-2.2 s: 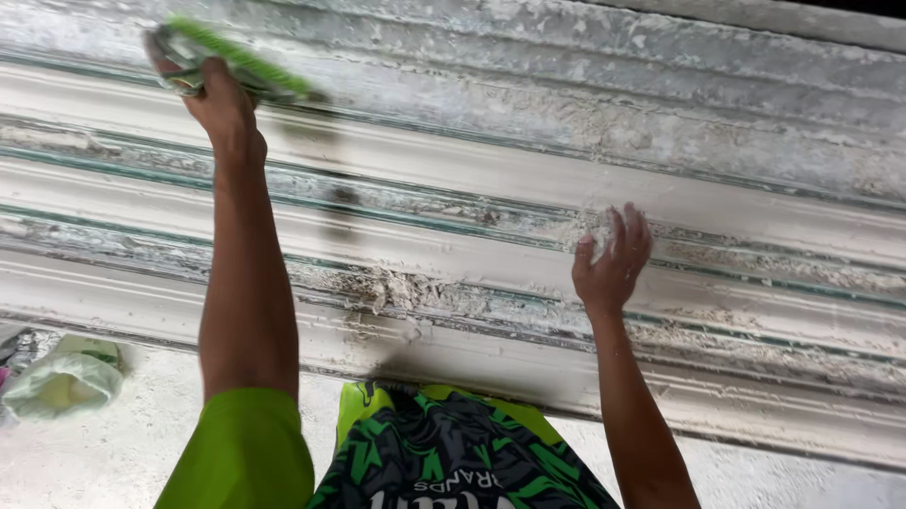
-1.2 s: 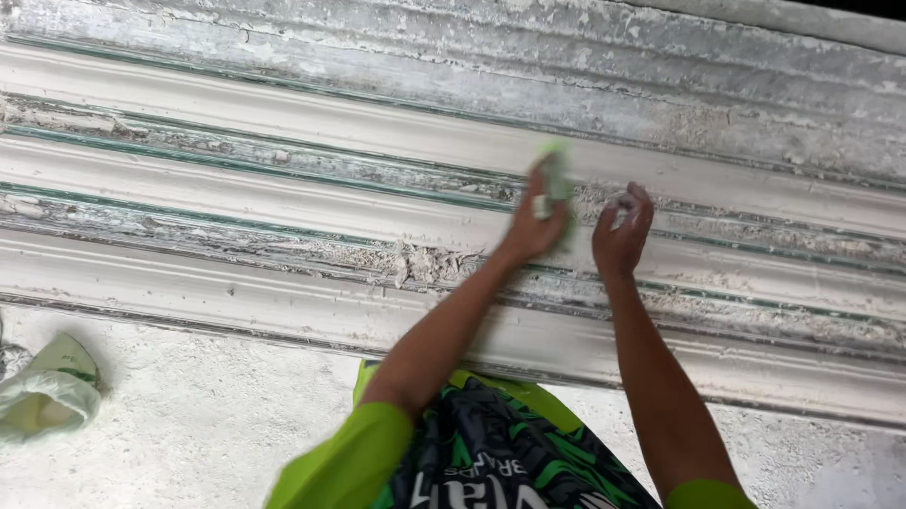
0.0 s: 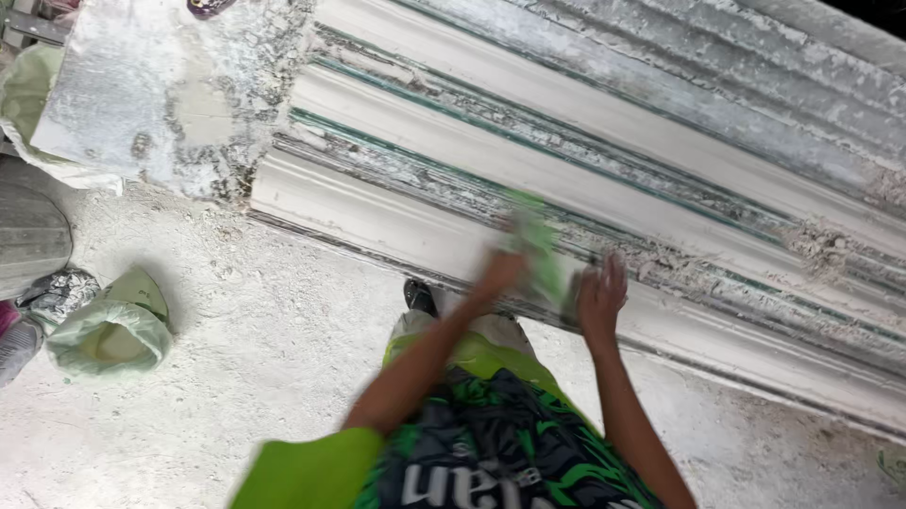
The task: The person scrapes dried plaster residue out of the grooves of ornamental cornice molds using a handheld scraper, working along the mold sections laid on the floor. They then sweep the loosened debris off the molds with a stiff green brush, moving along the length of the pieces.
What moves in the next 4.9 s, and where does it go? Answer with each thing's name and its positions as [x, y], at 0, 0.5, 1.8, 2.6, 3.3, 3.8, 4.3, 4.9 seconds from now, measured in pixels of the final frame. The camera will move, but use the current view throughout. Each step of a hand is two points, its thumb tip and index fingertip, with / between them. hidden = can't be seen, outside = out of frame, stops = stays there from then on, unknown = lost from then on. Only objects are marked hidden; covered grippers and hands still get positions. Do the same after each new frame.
green hand brush: [535, 252] hidden [294, 257] [590, 349] [465, 246] [540, 250] [680, 356] [654, 283]
left hand: [526, 236]/[505, 195] [269, 126]/[245, 104] [284, 265]/[243, 250] [582, 355]/[570, 318] [471, 237]/[430, 211] [524, 251]/[500, 214] [670, 340]/[658, 312] [668, 303]/[643, 260]
right hand: [590, 266]/[607, 246] [598, 292]/[587, 307] [603, 354]/[586, 350] [676, 375]/[639, 364] [678, 392]/[662, 378] [736, 341]/[733, 334] [723, 326]/[720, 312] [756, 367]/[746, 358]

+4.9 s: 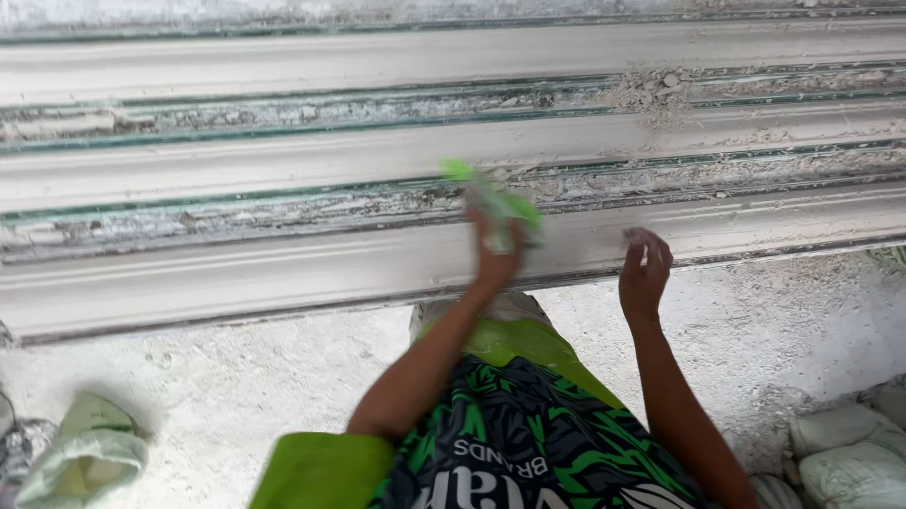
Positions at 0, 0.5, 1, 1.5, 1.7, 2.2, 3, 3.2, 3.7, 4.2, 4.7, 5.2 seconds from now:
green hand brush: [494, 204] [485, 245] [595, 279] [411, 181] [507, 184] [422, 165] [456, 178] [624, 168] [504, 120] [483, 100] [638, 92] [721, 119]
left hand: [515, 219]/[474, 185] [469, 244]/[459, 208] [584, 283]/[595, 251] [412, 199]/[402, 154] [533, 226]/[517, 167] [399, 176]/[359, 139] [464, 187]/[411, 173] [627, 173]/[591, 150] [517, 112]/[467, 99] [488, 112]/[437, 112] [628, 101]/[594, 73] [710, 124]/[680, 98]
right hand: [635, 240]/[630, 233] [594, 264]/[585, 264] [660, 278]/[628, 251] [642, 215]/[658, 200] [653, 216]/[663, 200] [653, 216]/[666, 201] [767, 167]/[782, 142] [745, 137]/[755, 108] [762, 107]/[770, 81] [781, 93]/[792, 66] [796, 103]/[802, 80] [803, 95]/[800, 74]

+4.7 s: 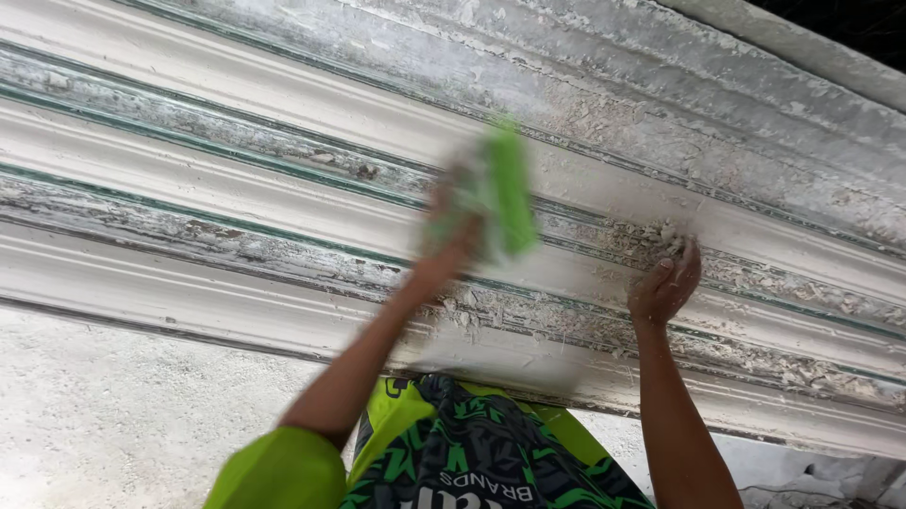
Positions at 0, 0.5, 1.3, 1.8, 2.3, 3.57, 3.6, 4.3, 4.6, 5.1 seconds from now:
green hand brush: [491, 195] [579, 252] [403, 47] [654, 143] [776, 207] [703, 256] [714, 264] [685, 253] [555, 228] [273, 224]
left hand: [476, 201]/[454, 155] [561, 255]/[558, 209] [373, 40]/[385, 40] [653, 127]/[651, 73] [781, 194]/[781, 138] [682, 246]/[677, 205] [700, 255]/[697, 214] [668, 238]/[679, 194] [583, 213]/[557, 177] [296, 221]/[242, 166]
right hand: [668, 261]/[689, 239] [671, 259]/[685, 234] [660, 256]/[677, 235] [686, 260]/[713, 241] [752, 256]/[778, 232] [762, 282]/[778, 255] [765, 282]/[781, 255] [748, 253]/[759, 227] [722, 285]/[714, 271] [673, 352]/[658, 348]

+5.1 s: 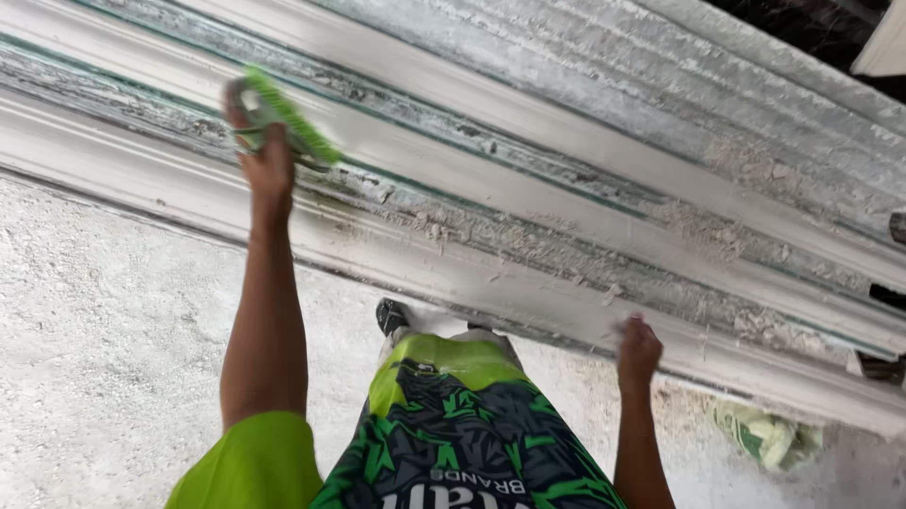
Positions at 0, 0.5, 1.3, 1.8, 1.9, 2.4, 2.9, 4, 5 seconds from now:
green hand brush: [279, 122] [365, 146] [66, 203] [289, 238] [179, 229] [463, 308] [622, 409] [518, 289] [496, 207]
left hand: [299, 118]/[263, 67] [345, 147]/[333, 115] [77, 184]/[64, 159] [273, 262]/[253, 224] [204, 253]/[170, 221] [439, 324]/[446, 297] [596, 396]/[602, 354] [519, 284]/[493, 245] [475, 221]/[461, 181]
right hand: [631, 312]/[620, 318] [574, 285]/[582, 280] [543, 310]/[532, 329] [541, 327]/[520, 336] [544, 337]/[526, 343] [585, 356]/[562, 351] [645, 366]/[612, 357] [641, 334]/[629, 326] [676, 293]/[693, 276]

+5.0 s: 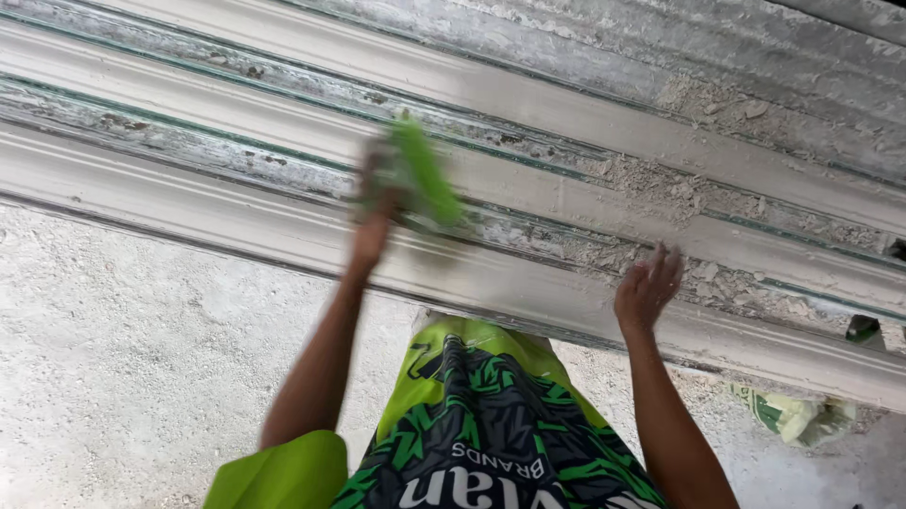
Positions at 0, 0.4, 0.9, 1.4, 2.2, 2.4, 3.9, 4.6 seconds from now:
green hand brush: [413, 175] [588, 257] [534, 199] [447, 115] [665, 200] [701, 230] [471, 212] [477, 254]
left hand: [390, 192]/[372, 151] [573, 259]/[567, 214] [534, 193]/[516, 156] [453, 110]/[434, 79] [647, 197]/[627, 163] [672, 214]/[668, 176] [483, 214]/[473, 187] [493, 253]/[467, 221]
right hand: [640, 255]/[662, 235] [642, 264]/[663, 242] [633, 265]/[661, 245] [713, 261]/[711, 262] [755, 217]/[773, 193] [762, 222]/[780, 198] [744, 285]/[736, 276] [694, 323]/[713, 297]

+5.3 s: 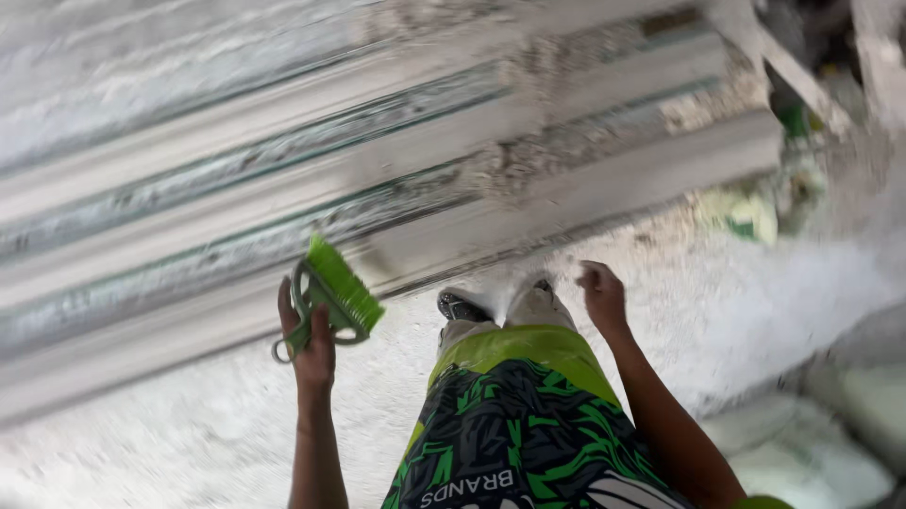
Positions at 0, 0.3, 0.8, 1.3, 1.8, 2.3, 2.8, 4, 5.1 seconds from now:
green hand brush: [334, 294] [563, 278] [677, 364] [620, 358] [560, 261] [371, 275] [435, 297] [462, 284] [618, 218]
left hand: [329, 302]/[300, 272] [539, 285]/[542, 251] [671, 340]/[681, 328] [610, 323]/[631, 313] [547, 261]/[563, 242] [349, 277]/[332, 245] [429, 316]/[402, 303] [484, 292]/[447, 287] [612, 232]/[581, 209]
right hand: [585, 266]/[580, 259] [565, 286]/[558, 290] [715, 343]/[698, 305] [648, 306]/[624, 287] [642, 283]/[607, 259] [542, 285]/[536, 287] [536, 264]/[524, 273] [663, 215]/[639, 220] [736, 148]/[723, 157]

